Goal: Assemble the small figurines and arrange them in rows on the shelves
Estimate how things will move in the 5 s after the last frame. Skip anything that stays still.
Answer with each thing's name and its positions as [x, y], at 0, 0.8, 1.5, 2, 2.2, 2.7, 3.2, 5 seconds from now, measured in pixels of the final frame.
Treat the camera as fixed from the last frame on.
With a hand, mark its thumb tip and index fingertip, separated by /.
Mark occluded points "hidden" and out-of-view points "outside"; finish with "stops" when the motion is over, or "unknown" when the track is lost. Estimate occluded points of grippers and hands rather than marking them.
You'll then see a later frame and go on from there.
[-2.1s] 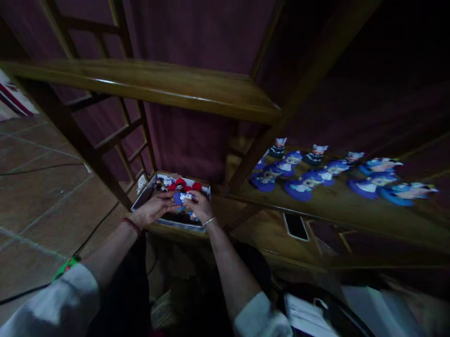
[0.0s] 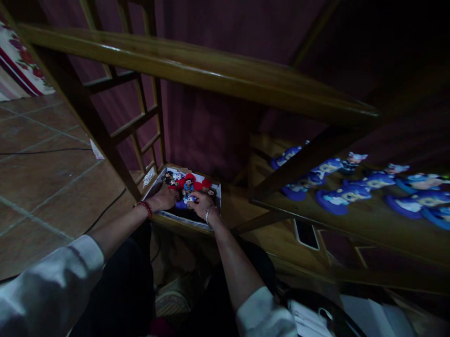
white and purple figurine on a purple base: [187, 202] [182, 204] [180, 205] [181, 205] [180, 206] [177, 207] [177, 208] [185, 201]
right hand: [188, 203]/[188, 197] [184, 205]/[181, 197] [183, 206]/[179, 200] [181, 208]/[179, 203] [182, 208]/[179, 203] [181, 208]/[177, 202] [180, 205]/[176, 202] [185, 207]/[182, 194]

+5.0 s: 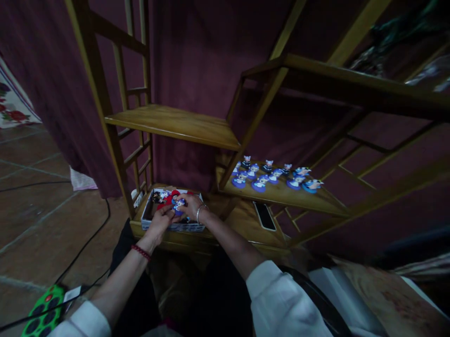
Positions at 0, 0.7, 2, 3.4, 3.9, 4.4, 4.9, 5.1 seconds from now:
white and purple figurine on a purple base: [179, 204] [205, 217] [279, 227] [309, 203] [294, 192] [285, 189] stops
left hand: [175, 211]/[177, 206] [204, 226]/[206, 220] [279, 235]/[283, 231] [312, 218]/[319, 209] [300, 221]/[307, 203] [295, 217]/[306, 203] [292, 214]/[299, 198] [291, 212]/[299, 196]
right hand: [179, 208]/[176, 200] [208, 222]/[206, 212] [286, 243]/[283, 225] [307, 215]/[305, 204] [292, 201]/[291, 193] [289, 201]/[289, 183] stops

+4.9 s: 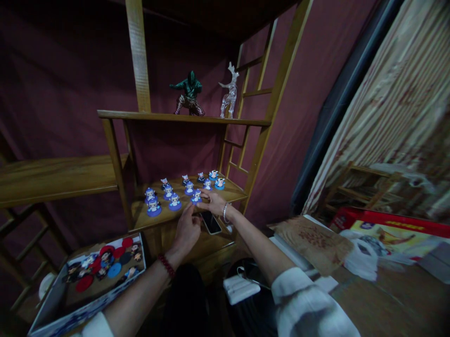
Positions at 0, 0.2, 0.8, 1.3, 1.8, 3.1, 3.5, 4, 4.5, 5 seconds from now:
small white-headed figurine with purple trim: [87, 261] [87, 261] [87, 261] [87, 261] [87, 261] [87, 261] [88, 262] [88, 262] [98, 262] [109, 263]
left hand: [198, 219]/[200, 202] [197, 217]/[200, 200] [195, 221]/[198, 202] [189, 227]/[197, 219] [167, 247]/[175, 242] [81, 264]/[88, 256] [84, 264]/[86, 254] [82, 264]/[85, 259] [96, 266]/[99, 263] [101, 266]/[107, 260]
right hand: [197, 205]/[195, 190] [197, 205]/[195, 191] [196, 206]/[195, 192] [206, 203]/[208, 198] [169, 245]/[171, 241] [104, 272]/[102, 266] [104, 274]/[104, 265] [104, 272]/[104, 268] [108, 266]/[106, 259] [106, 267]/[104, 260]

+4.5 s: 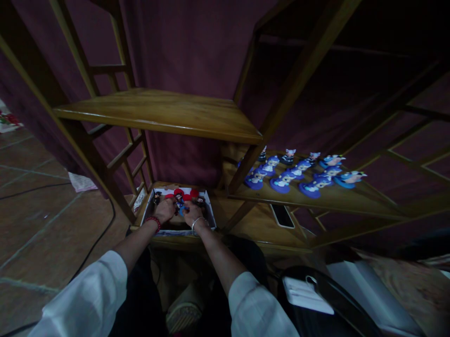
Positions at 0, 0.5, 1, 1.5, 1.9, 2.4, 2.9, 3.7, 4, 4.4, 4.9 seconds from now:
small white-headed figurine with purple trim: [175, 202] [183, 207] [194, 205] [195, 205] [199, 202] [202, 198] [201, 198] [201, 199] stops
small figurine in black outfit: hidden hidden hidden hidden hidden [195, 220] [195, 220] [188, 211] [190, 215] stops
left hand: [175, 205]/[176, 204] [179, 207]/[182, 205] [174, 207]/[177, 206] [176, 210]/[179, 208] [175, 211]/[179, 210] [193, 223]/[196, 219] [188, 222]/[194, 217] [185, 215]/[190, 207] [184, 215]/[190, 208] [185, 215]/[190, 211] [185, 214]/[192, 212]
right hand: [185, 210]/[182, 203] [182, 210]/[180, 203] [194, 206]/[193, 201] [196, 206]/[193, 200] [199, 202]/[199, 196] [203, 200]/[205, 194] [202, 200]/[204, 195] [201, 202]/[202, 195] stops

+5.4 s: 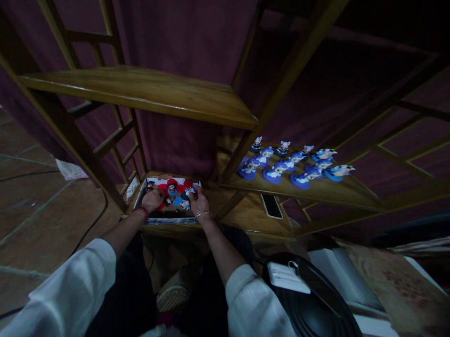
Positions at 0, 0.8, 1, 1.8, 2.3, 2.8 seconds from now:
light blue round base: [177, 201] hidden hidden [181, 191] stops
left hand: [163, 195]/[164, 197] [175, 204]/[179, 194] [175, 205]/[177, 194] [177, 191]/[180, 187] [182, 192]/[182, 190] [179, 194]/[178, 192]

